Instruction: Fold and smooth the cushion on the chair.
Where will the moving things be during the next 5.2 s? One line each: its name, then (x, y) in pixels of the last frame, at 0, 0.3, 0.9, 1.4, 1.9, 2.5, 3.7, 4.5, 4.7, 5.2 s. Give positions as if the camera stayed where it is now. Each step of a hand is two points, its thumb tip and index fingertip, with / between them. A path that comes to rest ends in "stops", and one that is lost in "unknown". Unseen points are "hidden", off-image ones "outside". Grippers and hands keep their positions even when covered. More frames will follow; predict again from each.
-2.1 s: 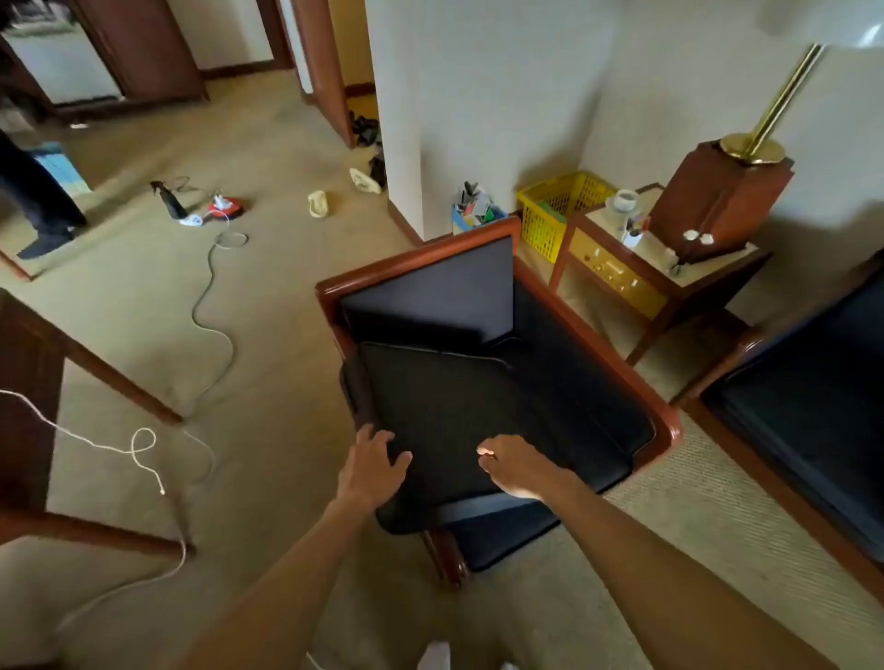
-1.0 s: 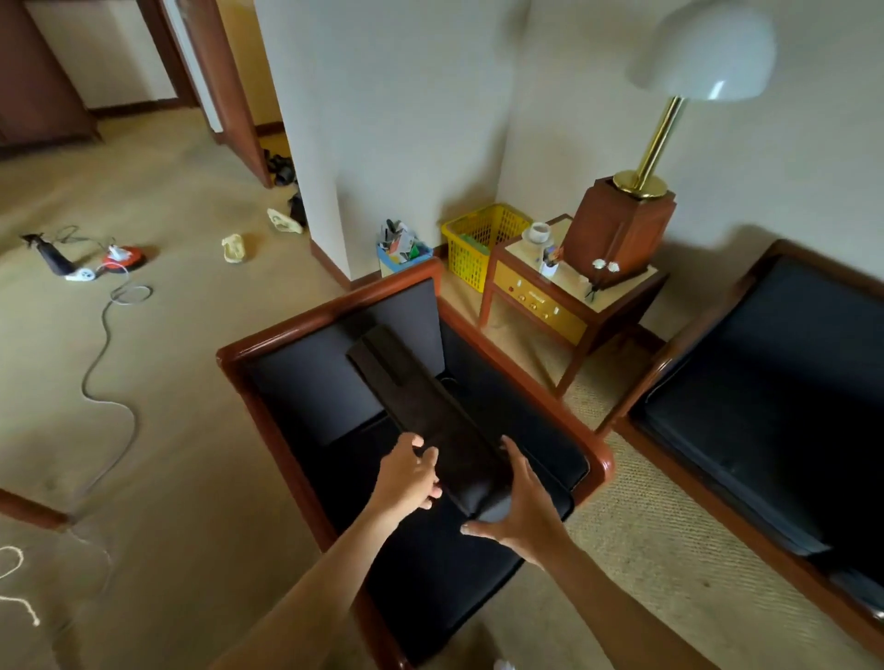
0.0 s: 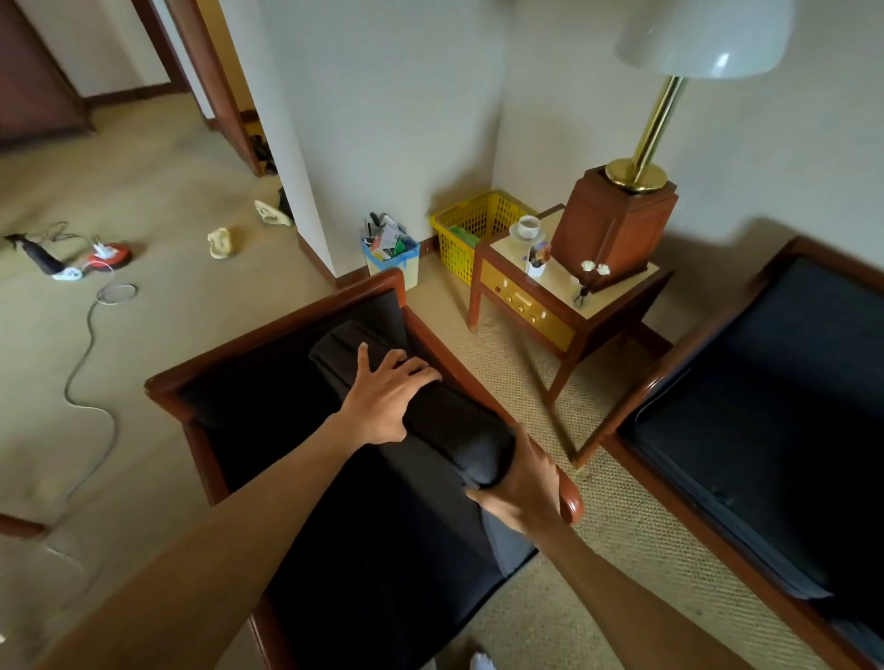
black armchair back cushion: (421, 445) (417, 474) (442, 448) (423, 493) (410, 492) (372, 456) (350, 418) (326, 380) (321, 374) (317, 367)
left hand: (400, 427)/(435, 373) (369, 461)/(378, 383) (424, 416)/(420, 335) (310, 560)/(293, 490) (384, 534)/(367, 459) (336, 508)/(319, 448) (322, 473)/(307, 422) (292, 425)/(276, 377) (282, 414)/(268, 357) (278, 391)/(272, 341)
right hand: (463, 487)/(500, 438) (432, 459)/(450, 398) (476, 475)/(498, 419) (397, 527)/(384, 467) (466, 519)/(436, 448) (428, 450)/(390, 402) (407, 419)/(376, 380) (379, 374)/(345, 335) (377, 363)/(345, 325) (360, 345)/(331, 310)

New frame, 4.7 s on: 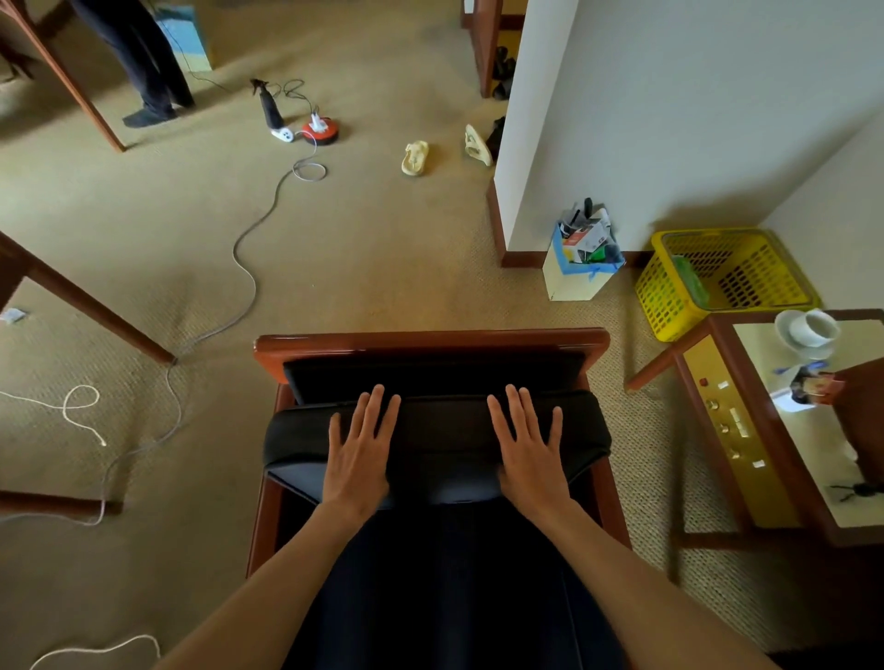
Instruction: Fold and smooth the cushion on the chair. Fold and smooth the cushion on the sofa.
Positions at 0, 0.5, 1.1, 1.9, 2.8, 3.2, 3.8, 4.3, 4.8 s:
black armchair back cushion: (437, 450) (437, 431) (436, 432) (438, 440) (438, 435) (432, 449) (432, 449) hidden hidden
left hand: (369, 474)/(388, 395) (379, 432)/(402, 370) (326, 447)/(332, 367) (347, 465)/(325, 388) (390, 473)/(379, 390) (379, 442)/(355, 396) unknown
right hand: (512, 469)/(500, 398) (504, 425)/(491, 361) (509, 436)/(515, 354) (504, 453)/(517, 376) (499, 467)/(501, 380) (502, 439)/(510, 387) outside unknown

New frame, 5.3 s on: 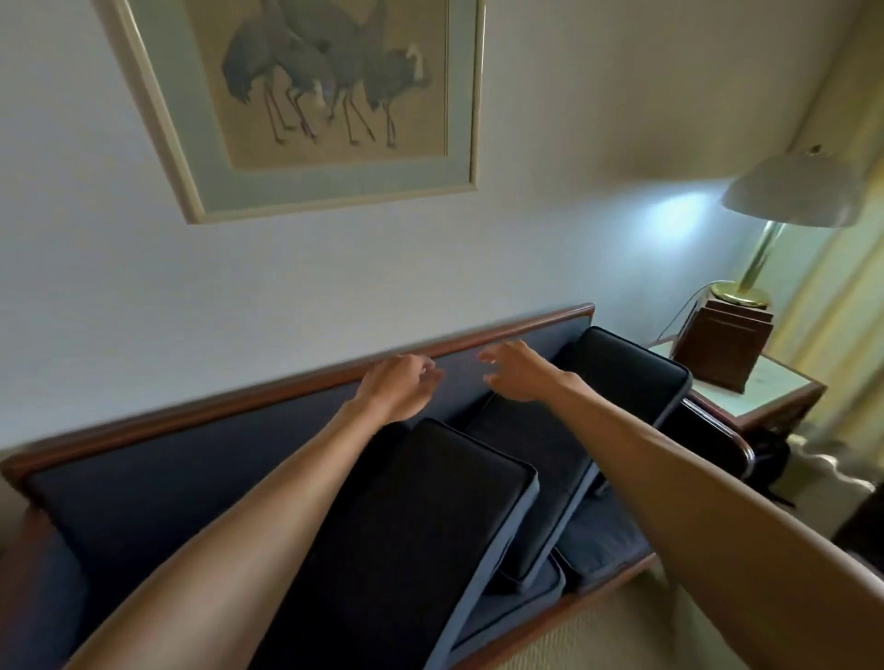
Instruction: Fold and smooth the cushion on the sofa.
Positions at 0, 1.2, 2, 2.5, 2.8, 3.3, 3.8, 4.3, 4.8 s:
black sofa back cushion: (407, 546) (436, 502) (361, 475) (284, 475) (266, 483) (208, 490) (162, 542) (178, 527) (175, 518)
left hand: (442, 368)/(435, 374) (491, 539)/(482, 504) (390, 482)/(364, 438) (313, 478)/(285, 431) (285, 500)/(252, 449) (193, 504)/(191, 442) (170, 548)/(192, 486) (111, 588)/(88, 517) (178, 541)/(159, 476)
right hand: (488, 379)/(481, 360) (495, 475)/(526, 503) (414, 434)/(429, 427) (352, 418)/(318, 376) (324, 419)/(298, 386) (270, 430)/(260, 392) (282, 506)/(281, 458) (245, 509)/(219, 465) (242, 515)/(226, 458)

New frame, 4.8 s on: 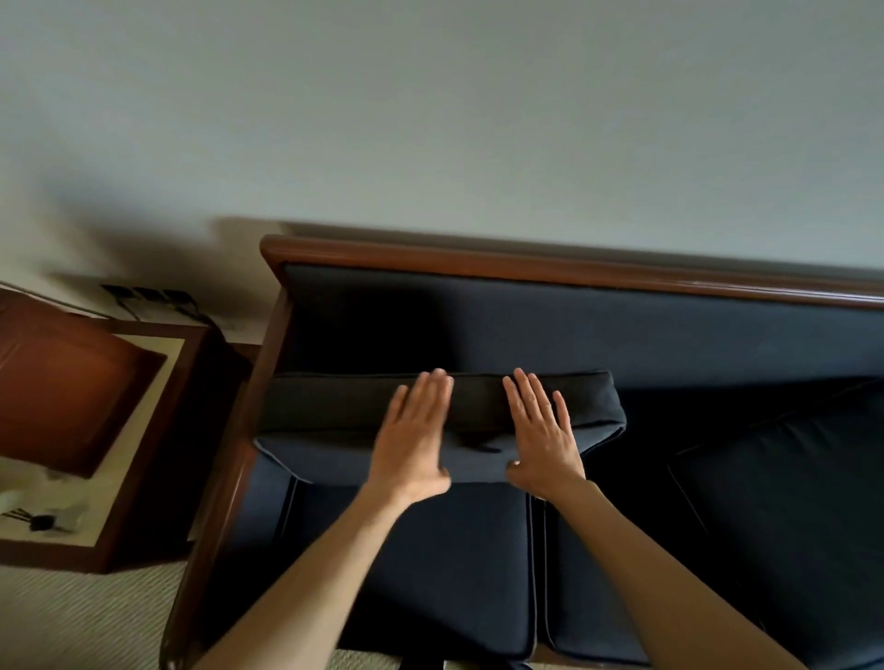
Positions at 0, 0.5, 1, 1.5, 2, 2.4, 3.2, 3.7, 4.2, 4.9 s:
black sofa back cushion: (439, 426) (436, 424) (416, 357) (416, 346) (422, 325) (422, 321) (423, 330) (422, 331) (378, 344) (378, 344)
left hand: (443, 466)/(438, 376) (375, 449)/(378, 374) (352, 376)/(368, 318) (355, 373)/(363, 304) (414, 341)/(409, 273) (397, 346)/(399, 274) (350, 323)/(328, 269) (343, 354)/(341, 280) (554, 325)/(551, 292) outside
right hand: (516, 463)/(514, 377) (475, 456)/(489, 366) (464, 394)/(471, 323) (466, 386)/(468, 311) (477, 348)/(469, 289) (468, 328)/(470, 275) (499, 330)/(520, 284) (533, 359)/(535, 289) (629, 349)/(631, 301) outside

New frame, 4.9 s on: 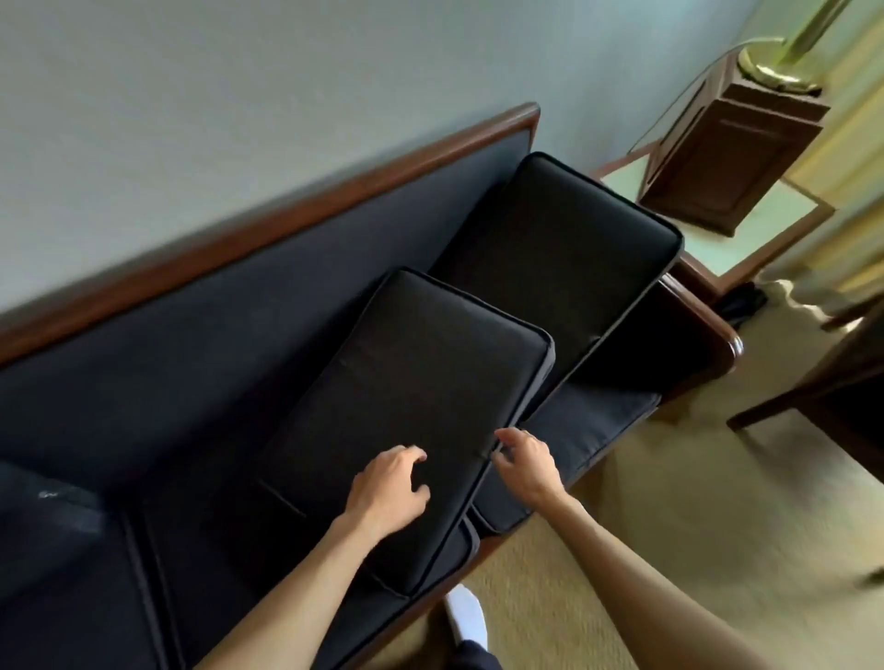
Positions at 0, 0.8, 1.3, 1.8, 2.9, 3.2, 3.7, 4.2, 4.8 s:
black sofa back cushion: (407, 421) (411, 430) (371, 404) (332, 426) (261, 423) (264, 421) (262, 424) (234, 409) (233, 390)
left hand: (429, 483)/(429, 452) (483, 519)/(446, 453) (384, 480)/(343, 410) (295, 490)/(253, 412) (198, 452)/(129, 372) (166, 489)/(100, 406) (115, 489)/(87, 415) (62, 472)/(50, 412) (75, 421)/(43, 346)
right hand: (495, 455)/(494, 441) (471, 433)/(478, 438) (458, 406)/(455, 360) (376, 393)/(332, 341) (251, 426)/(185, 357) (264, 411)/(210, 336) (252, 412)/(219, 343) (225, 382)/(192, 331) (211, 343)/(179, 279)

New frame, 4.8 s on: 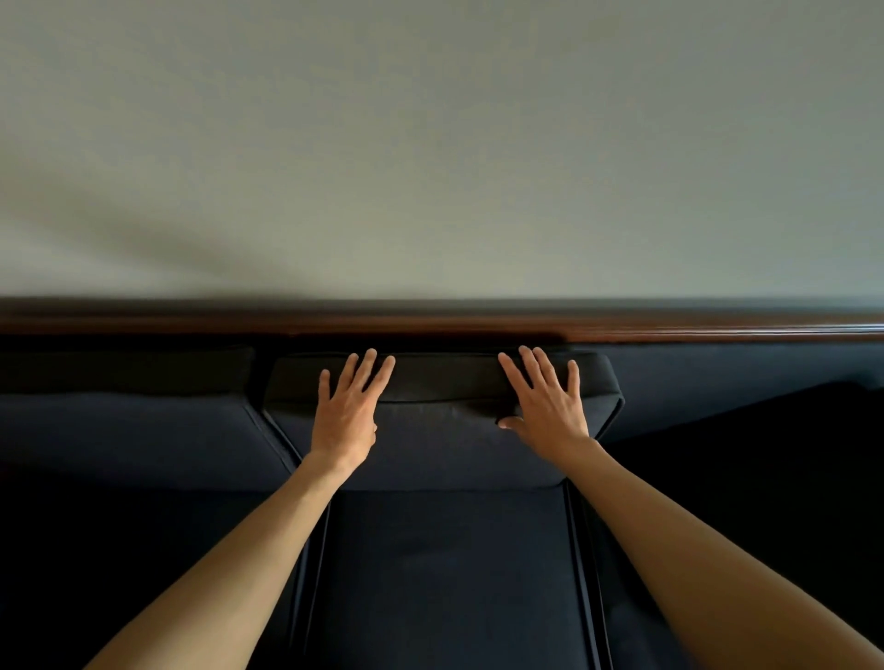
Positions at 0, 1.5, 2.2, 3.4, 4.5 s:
black sofa back cushion: (445, 417) (431, 406) stops
black sofa back cushion: (780, 497) (780, 497) (780, 497) (784, 527) (725, 546)
left hand: (370, 425)/(386, 356) (432, 400)/(428, 348) outside outside outside
right hand: (499, 416)/(508, 348) (552, 424)/(539, 373) outside outside outside

